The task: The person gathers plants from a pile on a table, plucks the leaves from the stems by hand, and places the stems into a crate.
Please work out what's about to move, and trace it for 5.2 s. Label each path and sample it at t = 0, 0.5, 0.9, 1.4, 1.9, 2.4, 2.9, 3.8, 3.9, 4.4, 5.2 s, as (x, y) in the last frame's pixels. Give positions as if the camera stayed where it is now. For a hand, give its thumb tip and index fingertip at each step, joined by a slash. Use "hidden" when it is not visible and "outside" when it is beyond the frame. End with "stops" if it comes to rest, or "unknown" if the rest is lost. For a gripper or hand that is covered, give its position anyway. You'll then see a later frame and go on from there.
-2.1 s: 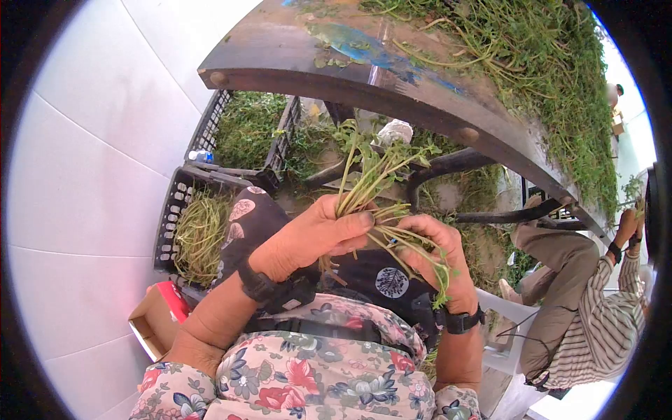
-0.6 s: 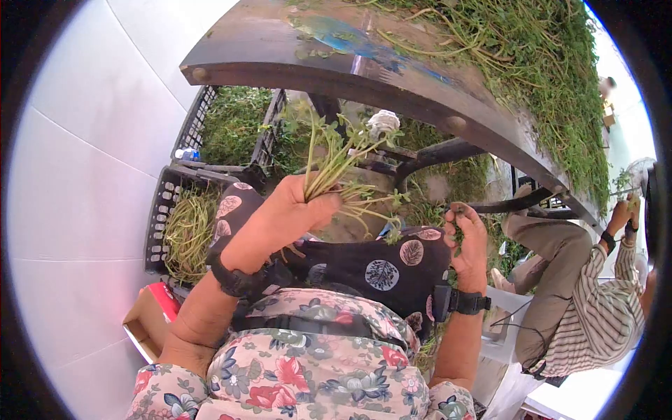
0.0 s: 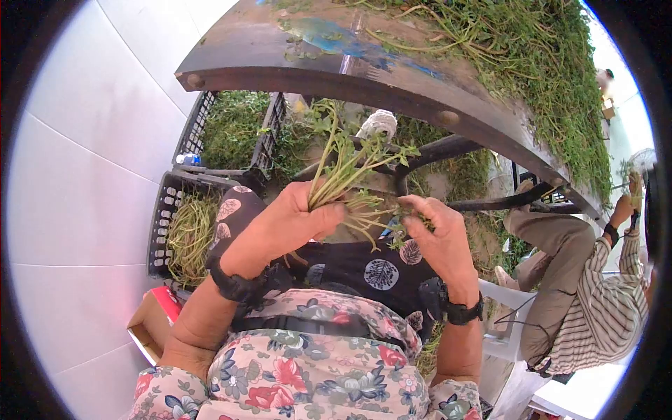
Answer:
bunch of leafy green stems: (338, 184) (338, 184) (330, 182) (334, 182) (329, 178) (341, 187) (361, 209) (357, 209) (356, 210) (360, 218) (359, 219)
handful of plucked green leaves: (424, 223) (413, 225) (450, 225) (413, 227) (408, 238) (444, 225) (431, 228) (400, 233) (397, 234) (399, 243) hidden
left hand: (347, 208)/(346, 213) (350, 210)/(348, 214) (340, 203)/(341, 208) (344, 204)/(346, 209) (341, 200)/(346, 203) (350, 213)/(349, 224) (360, 233)/(348, 251) (353, 235)/(357, 233) (352, 237)/(356, 235) (354, 241)/(355, 240) (357, 239)/(349, 245)
right hand: (410, 219)/(408, 206) (402, 219)/(404, 210) (449, 201)/(447, 194) (400, 225)/(395, 218) (394, 239)/(390, 230) (451, 204)/(447, 201) (379, 218)/(371, 207) (379, 236)/(382, 213) (374, 236)/(378, 213) (380, 250)/(379, 229) (387, 242)/(383, 231)

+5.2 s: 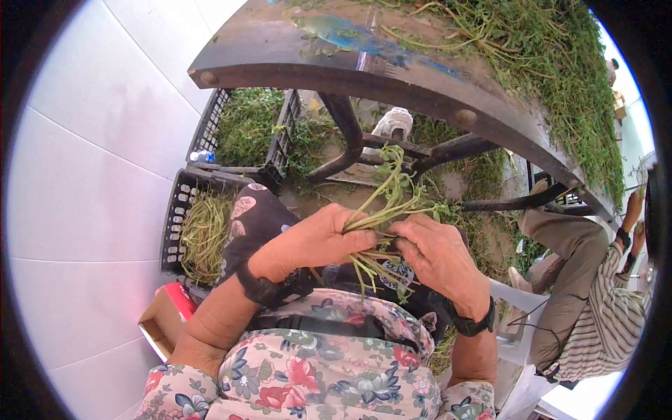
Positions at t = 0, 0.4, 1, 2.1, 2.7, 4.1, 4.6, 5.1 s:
bunch of leafy green stems: (376, 219) (379, 218) (371, 209) (334, 177) (348, 189) (366, 207) stops
left hand: (373, 240)/(365, 246) (378, 238)/(369, 248) (373, 227)/(368, 237) (344, 188)/(348, 193) (361, 202)/(364, 211) (371, 225)/(366, 231) (370, 222)/(364, 243) (367, 212)/(371, 217)
right hand: (404, 243)/(400, 232) (442, 210)/(437, 200) (399, 253)/(392, 227) (424, 207)/(414, 204) (372, 242)/(361, 225) (421, 221)/(421, 210) (403, 224)/(391, 223) (386, 225)/(381, 212)

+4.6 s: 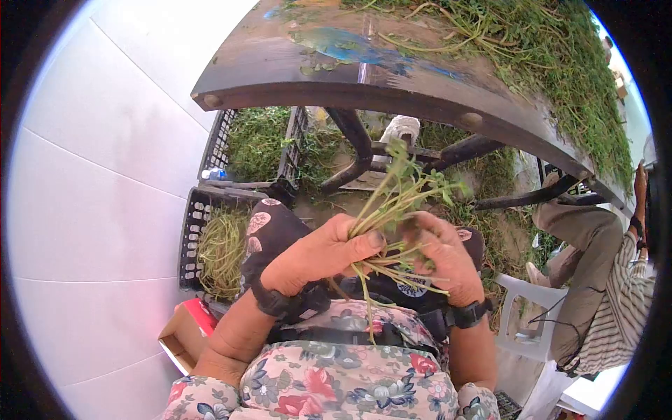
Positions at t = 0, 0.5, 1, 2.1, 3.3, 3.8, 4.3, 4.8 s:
bunch of leafy green stems: (375, 220) (376, 218) (379, 219) (383, 222) (392, 229) (386, 224) (395, 241) (396, 237)
handful of plucked green leaves: hidden hidden hidden (436, 255) hidden (490, 239) (445, 236) (470, 215)
left hand: (383, 236)/(378, 255) (379, 226)/(384, 229) (381, 234)/(379, 235) (386, 239)/(383, 244) (393, 253)/(386, 258) (372, 237)/(370, 231) (381, 255)/(371, 245) (382, 251)/(373, 242)
right hand: (416, 234)/(404, 233) (399, 236)/(393, 223) (395, 235)/(395, 220) (422, 244)/(421, 234) (422, 228)/(420, 213) (498, 204)/(490, 207) (428, 233)/(419, 215) (471, 193)/(466, 190)

